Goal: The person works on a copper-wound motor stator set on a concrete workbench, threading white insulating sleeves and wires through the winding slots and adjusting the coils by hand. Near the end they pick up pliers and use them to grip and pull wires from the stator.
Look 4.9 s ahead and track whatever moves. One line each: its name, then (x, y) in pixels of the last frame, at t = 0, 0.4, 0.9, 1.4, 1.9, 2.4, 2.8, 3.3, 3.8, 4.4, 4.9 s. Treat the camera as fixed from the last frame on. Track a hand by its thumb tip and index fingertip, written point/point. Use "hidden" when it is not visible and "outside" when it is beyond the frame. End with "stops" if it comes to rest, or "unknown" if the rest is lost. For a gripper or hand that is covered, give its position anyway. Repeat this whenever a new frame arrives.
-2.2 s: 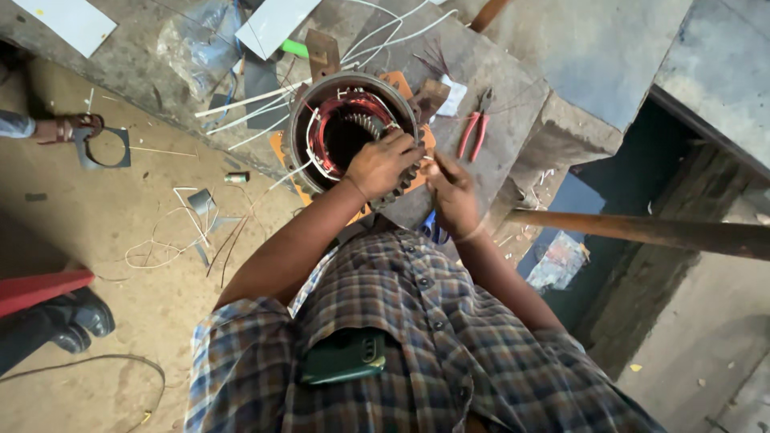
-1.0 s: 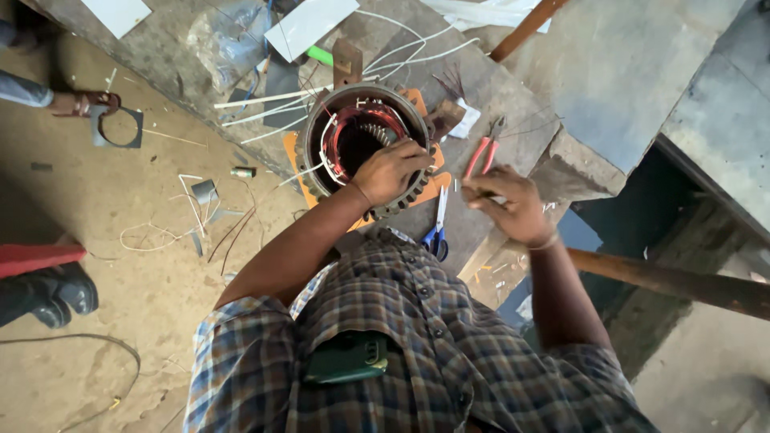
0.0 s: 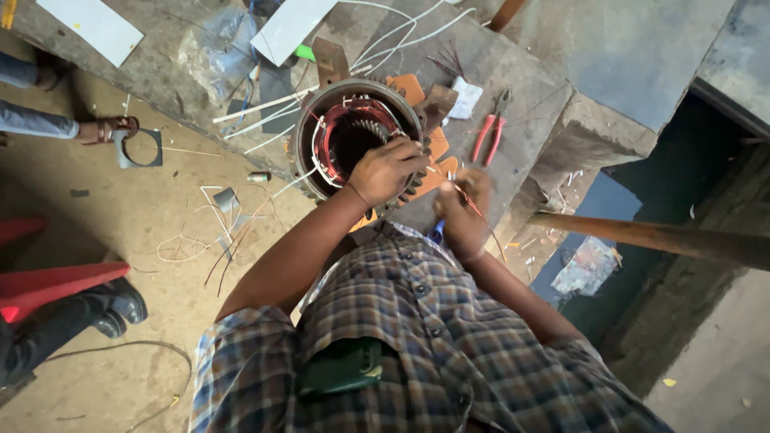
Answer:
small orange scraper blade: hidden (452, 194) (456, 188) (459, 182) (448, 178) (437, 174) (429, 170) (444, 175) (464, 178) hidden hidden
copper lead wires with white sleeve: (438, 174) (436, 175) (435, 174) (434, 173) (430, 177) (433, 164) (424, 162) (426, 159) (427, 164) (426, 160) (437, 166)
right hand: (442, 180)/(455, 173) (435, 191)/(447, 172) (464, 189)/(437, 185) (439, 199)/(446, 176) (433, 189)/(439, 179) (456, 182)/(448, 165) (424, 183)/(418, 156) (437, 179)/(437, 157) (456, 194)/(452, 170) (444, 181)/(435, 174) (473, 172)/(472, 164)

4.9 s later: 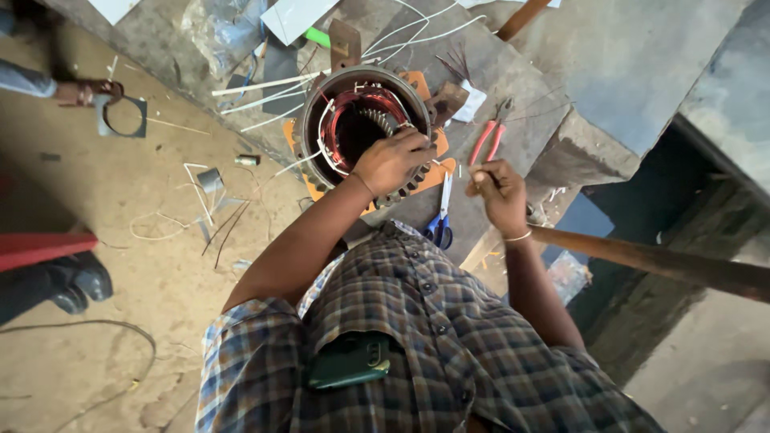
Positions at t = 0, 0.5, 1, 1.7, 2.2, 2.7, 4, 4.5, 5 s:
blue-handled scissors: (442, 219) (442, 219) (442, 219) (442, 219) (442, 219) (442, 219) (436, 217) (434, 255) (296, 265)
copper lead wires with white sleeve: (440, 165) (441, 167) (436, 174) (435, 169) (439, 161) (443, 160) (409, 160) stops
left hand: (415, 164)/(433, 155) (415, 165)/(430, 158) (413, 169)/(431, 160) (415, 167)/(432, 160) (419, 165)/(432, 152) (418, 162)/(434, 150) (335, 232)/(354, 213) (217, 123)/(213, 104) (236, 84)/(239, 85)
right hand: (474, 174)/(474, 167) (428, 164)/(446, 156) (431, 194)/(440, 183) (465, 203)/(443, 194) (447, 199)/(448, 183) (461, 181)/(467, 166) (415, 226)/(439, 216) (433, 264)/(434, 260) (293, 273)/(296, 270)

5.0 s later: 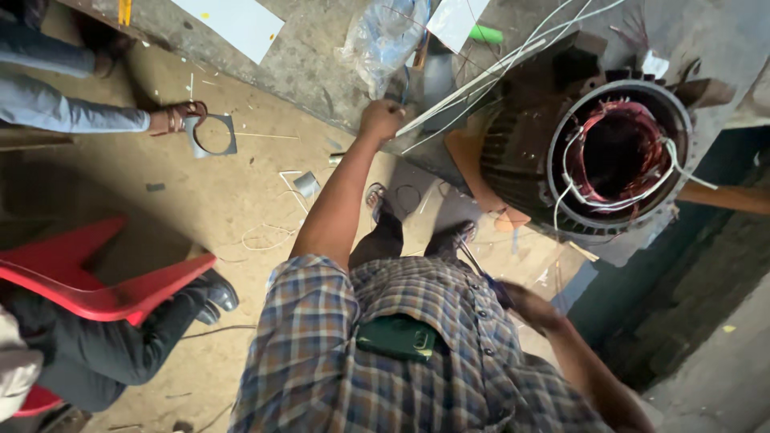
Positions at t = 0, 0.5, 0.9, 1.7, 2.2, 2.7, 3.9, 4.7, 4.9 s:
blue-handled scissors: (486, 278) (437, 179) (438, 178) (422, 191) (587, 313) (618, 208) hidden (643, 220) (643, 220)
short white sleeve piece: hidden hidden hidden hidden (373, 183) (435, 188) (400, 198) (479, 199) (506, 200)
copper lead wires with white sleeve: (558, 207) (558, 207) (558, 207) (558, 207) (558, 207) (558, 207) (571, 201) (512, 188) (529, 190)
left hand: (413, 104)/(410, 102) (412, 109)/(407, 105) (417, 119)/(412, 113) (395, 135)/(398, 137) (379, 184)/(384, 185) (439, 199)/(439, 193) (414, 200)/(407, 189) (490, 203)/(488, 193) (514, 203)/(512, 194)
right hand: (488, 287)/(479, 280) (439, 200)/(429, 181) (439, 198)/(430, 180) (417, 208)/(413, 207) (582, 315)/(569, 310) (599, 219)/(612, 217) (478, 218)/(470, 210) (544, 216)/(537, 191) (567, 209)/(559, 194)

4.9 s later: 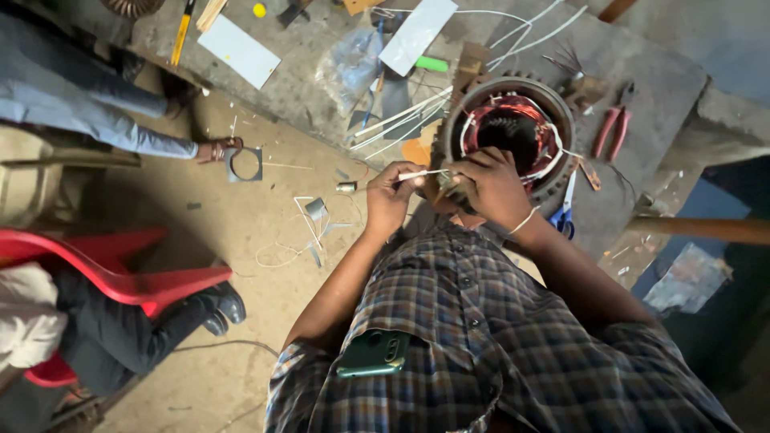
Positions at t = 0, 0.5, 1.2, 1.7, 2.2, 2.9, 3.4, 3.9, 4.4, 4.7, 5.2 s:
short white sleeve piece: (413, 176) (444, 172) (485, 174) (501, 181) (512, 186) (515, 188) (513, 186) hidden hidden hidden hidden
copper lead wires with white sleeve: (575, 155) (575, 155) (562, 178) (532, 179) (542, 178) (531, 184) stops
copper lead wires with white sleeve: (439, 172) (454, 167) (498, 183) (500, 190) (506, 191) (521, 193) (512, 193) (507, 197) (516, 198) (510, 197) (508, 197)
left hand: (420, 178)/(418, 170) (450, 174)/(451, 167) (495, 175)/(500, 167) (509, 179)/(519, 177) (512, 181)/(517, 179) (516, 185)/(521, 183) (520, 178)/(521, 179) (531, 185)/(530, 193) (531, 190)/(527, 190) (528, 193)/(526, 193) (528, 192)/(525, 196)
right hand: (459, 180)/(448, 166) (523, 217)/(521, 207) (567, 199)/(563, 189) (534, 197)/(530, 190) (541, 200)/(551, 192) (540, 200)/(538, 198) (532, 193)/(528, 193) (533, 182)/(526, 196) (538, 194)/(534, 196) (552, 194)/(562, 197) (530, 204)/(530, 186)

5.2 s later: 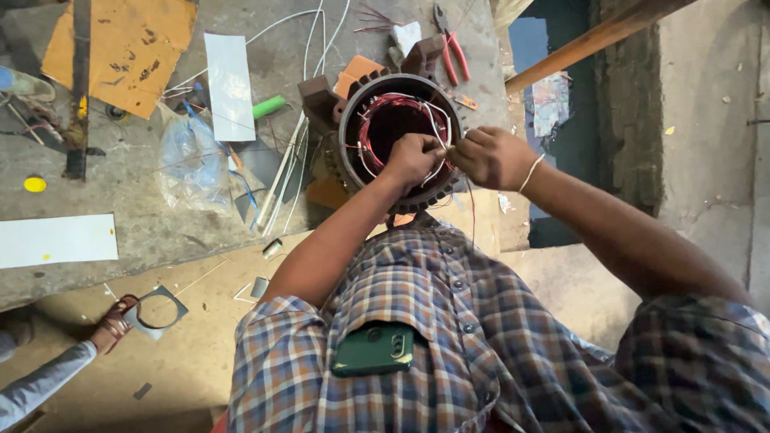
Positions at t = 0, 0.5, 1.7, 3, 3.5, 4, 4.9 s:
right hand: (463, 167)/(452, 153) (469, 170)/(488, 176) (466, 162)/(458, 163) (473, 164)/(453, 153) (474, 163)/(456, 153) (488, 166)/(483, 165) (473, 176)/(467, 170)

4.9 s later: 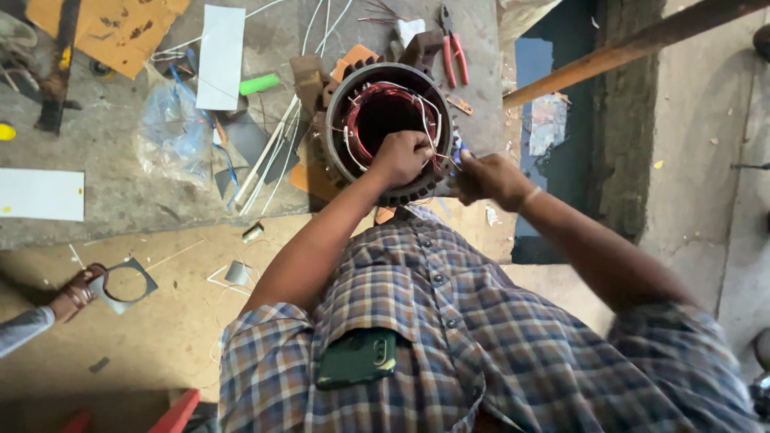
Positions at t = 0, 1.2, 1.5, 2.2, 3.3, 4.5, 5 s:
red-handled pliers: (452, 47) (452, 47) (451, 36) (529, 164) (487, 176) (485, 162) (491, 182)
right hand: (457, 178)/(452, 172) (483, 71)/(488, 57) (437, 62)/(464, 31) (546, 183)/(540, 141) (512, 186)/(503, 191) (525, 168)/(507, 152) (518, 197)/(507, 205)

